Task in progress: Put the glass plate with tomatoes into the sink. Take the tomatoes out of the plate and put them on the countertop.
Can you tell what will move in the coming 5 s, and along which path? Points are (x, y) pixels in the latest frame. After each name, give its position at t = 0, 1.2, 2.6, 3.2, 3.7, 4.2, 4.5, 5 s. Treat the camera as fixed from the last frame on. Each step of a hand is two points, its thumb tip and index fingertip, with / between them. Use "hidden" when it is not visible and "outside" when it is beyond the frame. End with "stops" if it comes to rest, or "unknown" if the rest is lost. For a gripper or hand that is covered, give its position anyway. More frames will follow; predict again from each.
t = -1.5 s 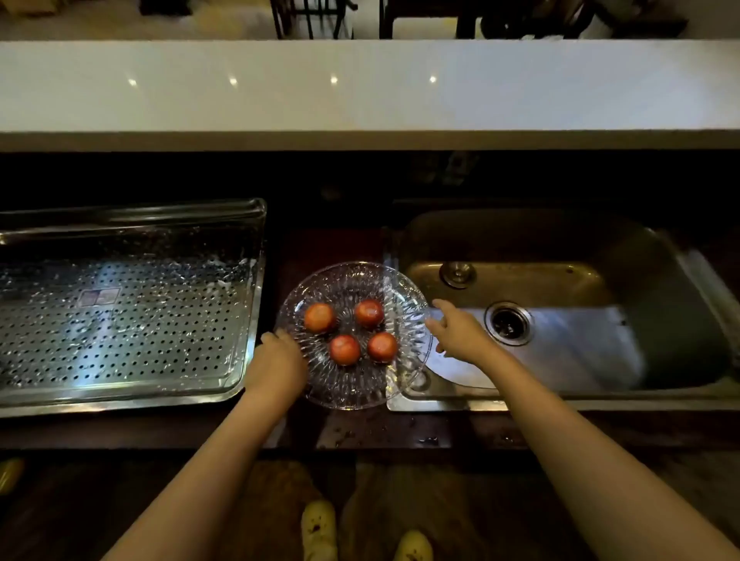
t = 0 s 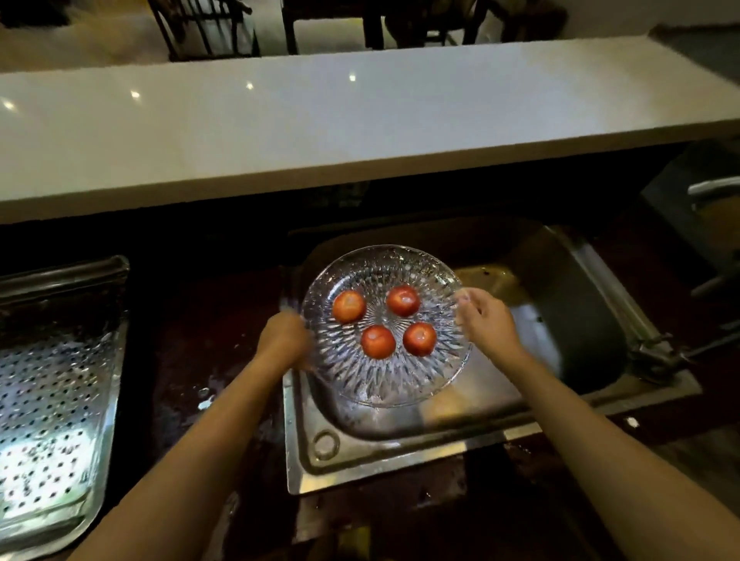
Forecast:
clear patterned glass plate: (386, 325) (405, 356) (401, 361) stops
orange-red tomato: (349, 307) (378, 344) (377, 350) stops
dark red tomato: (402, 301) (414, 340) stops
red tomato: (377, 341) (400, 370) (401, 371) (390, 352) (304, 311) (247, 334) (245, 333) (240, 335)
red tomato: (420, 338) (427, 368) (426, 370) (413, 345) (339, 289) (265, 306) (260, 309) (260, 308)
left hand: (310, 339)/(298, 331) (348, 364)/(342, 365) (408, 381)/(395, 357) (398, 364)/(385, 338) (317, 325)/(294, 298) (262, 341)/(233, 322) (260, 339)/(230, 321) (257, 342)/(223, 322)
right hand: (463, 298)/(456, 304) (458, 335)/(460, 340) (431, 385)/(422, 356) (414, 356)/(406, 332) (341, 304)/(336, 276) (268, 318)/(261, 290) stops

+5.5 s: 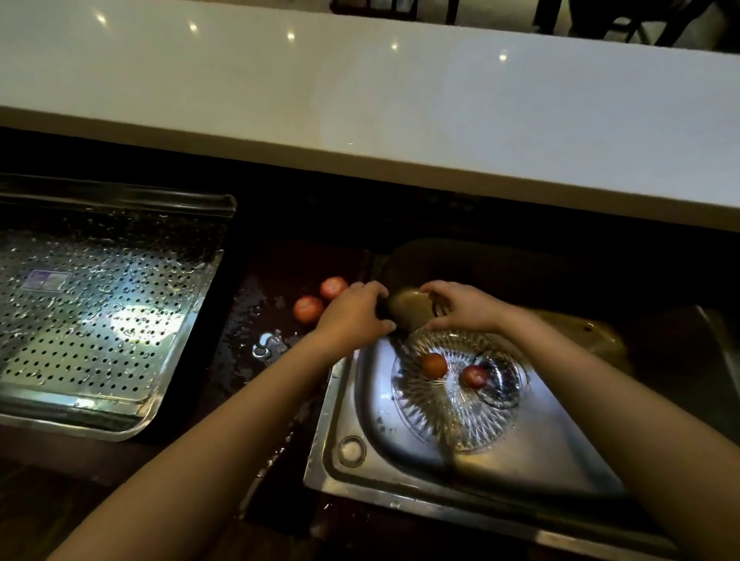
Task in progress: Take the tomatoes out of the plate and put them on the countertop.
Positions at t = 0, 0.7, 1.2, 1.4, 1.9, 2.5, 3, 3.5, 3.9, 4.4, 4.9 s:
orange-red tomato: (434, 365) (435, 366) (434, 366) (435, 363) (398, 342) (292, 357) (294, 354) (296, 353) (295, 353) (288, 354) (288, 354)
dark red tomato: (474, 377) (478, 376) (474, 376) (472, 370) (447, 331) (335, 334) (325, 337) stops
left hand: (394, 323)/(385, 289) (432, 385)/(432, 348) (438, 381)/(439, 352) (440, 381)/(439, 349) (410, 363)/(403, 322) (308, 376)/(287, 339) (310, 372)/(288, 337) (311, 369)/(288, 334) (311, 371)/(283, 331) (364, 342)/(357, 299) (420, 358)/(406, 336)
right hand: (424, 326)/(420, 286) (480, 390)/(485, 360) (469, 391)/(474, 365) (467, 385)/(471, 357) (445, 350)/(443, 314) (331, 353)/(334, 316) (320, 354)/(325, 316) (320, 356)/(324, 316) (323, 358)/(327, 314) (390, 352)/(392, 310) (510, 391)/(520, 380)

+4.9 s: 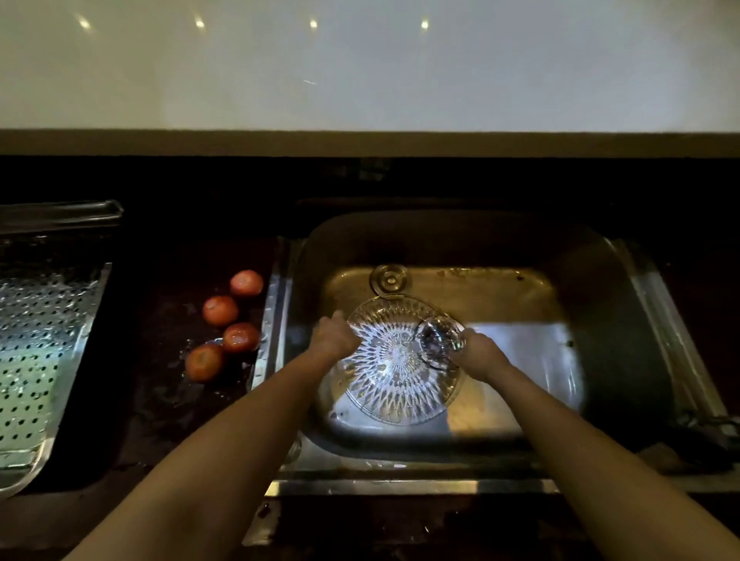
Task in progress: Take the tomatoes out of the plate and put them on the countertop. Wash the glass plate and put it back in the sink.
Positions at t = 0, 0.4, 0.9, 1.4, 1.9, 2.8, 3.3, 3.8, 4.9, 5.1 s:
clear patterned glass plate: (400, 360) (400, 359) (423, 341) (514, 304) (574, 296) (602, 303) (603, 307) (620, 315) (655, 331) (653, 327)
metal faucet handle: (710, 421) (710, 421) (710, 421) hidden hidden (696, 404) (696, 403) hidden hidden hidden
left hand: (356, 337)/(341, 319) (347, 338)/(340, 338) (366, 312)/(361, 305) (428, 266)/(433, 258) (483, 256)/(486, 249) (507, 259)/(509, 253) (509, 265)/(509, 255) (516, 264)/(517, 260) (669, 333)/(670, 284) (724, 362)/(735, 315)
right hand: (448, 352)/(458, 340) (462, 366)/(469, 355) (500, 348)/(493, 339) (677, 321)/(679, 311) (724, 399)/(697, 400) (705, 407)/(690, 397) (706, 405)/(690, 398) outside outside outside

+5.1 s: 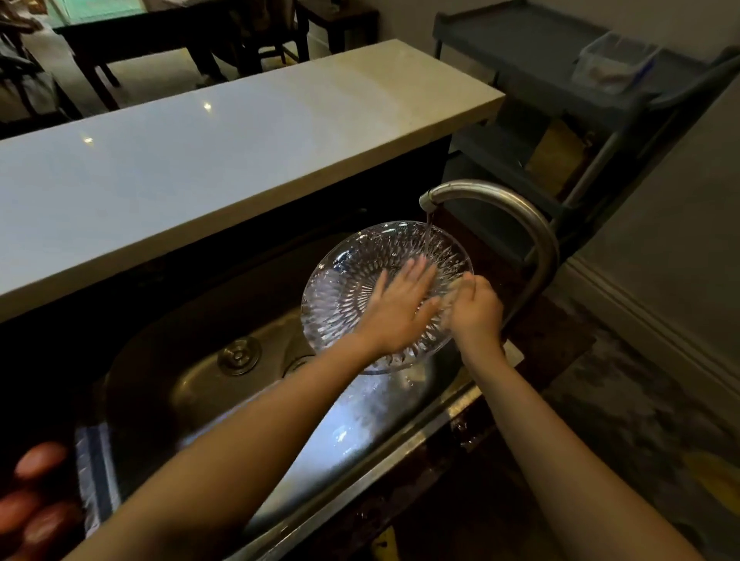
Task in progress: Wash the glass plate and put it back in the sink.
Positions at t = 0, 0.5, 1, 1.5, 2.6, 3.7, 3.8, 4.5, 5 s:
clear patterned glass plate: (387, 297) (397, 289) (373, 300) (413, 264) (387, 272) (378, 282) (373, 282) (346, 281) (356, 300)
left hand: (436, 296)/(432, 261) (426, 314)/(412, 277) (403, 283)/(385, 253) (396, 260)/(380, 234) (395, 236)/(388, 209) (305, 280)/(317, 272) (296, 276)/(313, 270) (276, 279)/(299, 270) (288, 307)/(308, 297)
right hand: (470, 269)/(451, 282) (474, 260)/(458, 270) (459, 267)/(440, 279) (495, 238)/(476, 253) (474, 240)/(455, 256) (464, 239)/(444, 259) (454, 244)/(427, 257) (374, 272)/(391, 235) (385, 301)/(395, 264)

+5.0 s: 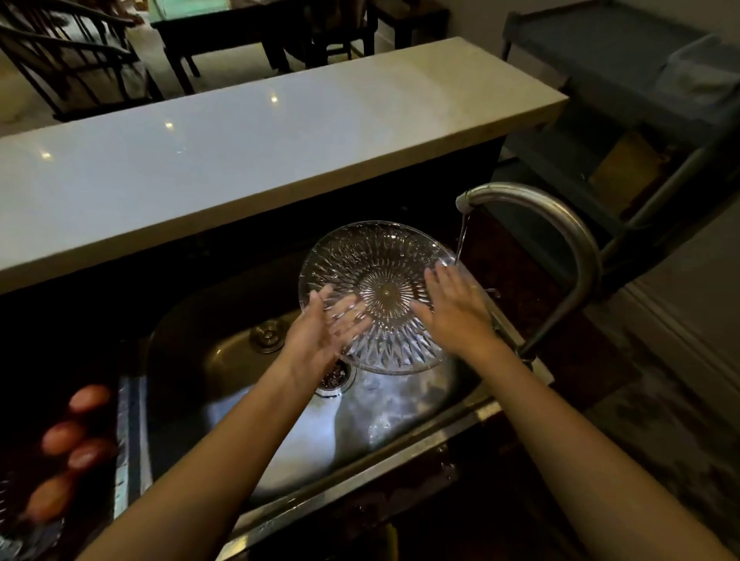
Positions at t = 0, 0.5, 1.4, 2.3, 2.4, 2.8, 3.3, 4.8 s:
clear patterned glass plate: (383, 296) (418, 294) (400, 286) (350, 289) (339, 290) (276, 291) (272, 383) (280, 409)
left hand: (316, 294)/(337, 287) (341, 298)/(367, 292) (321, 295)/(351, 289) (284, 303)/(283, 294) (273, 306)/(274, 297) (203, 313)/(197, 294) (210, 409)/(205, 392) (85, 501)/(81, 478)
right hand: (412, 300)/(427, 265) (379, 272)/(388, 239) (462, 247)/(451, 258) (419, 281)/(409, 285) (411, 285)/(399, 287) (349, 289)/(341, 294) (329, 351)/(327, 353) (151, 411)/(144, 381)

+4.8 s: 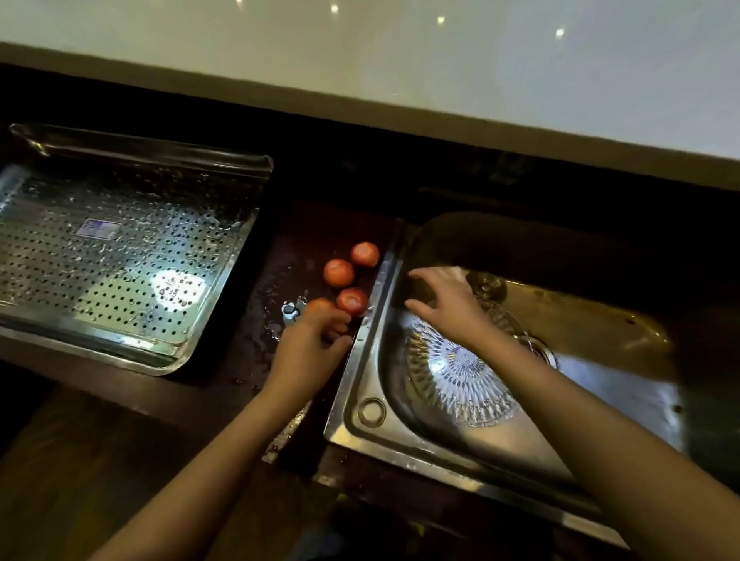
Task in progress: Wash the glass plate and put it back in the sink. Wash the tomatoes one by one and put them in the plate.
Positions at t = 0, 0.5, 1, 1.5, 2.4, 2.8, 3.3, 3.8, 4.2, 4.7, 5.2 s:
dark red tomato: (351, 302) (351, 300) (440, 277) outside outside outside outside outside outside hidden hidden
left hand: (348, 339)/(352, 319) (365, 392)/(368, 351) (400, 324)/(406, 283) (739, 359)/outside outside outside outside outside outside outside outside
right hand: (407, 299)/(410, 268) (348, 318)/(352, 280) (431, 298)/(438, 259) outside outside outside outside outside outside outside outside

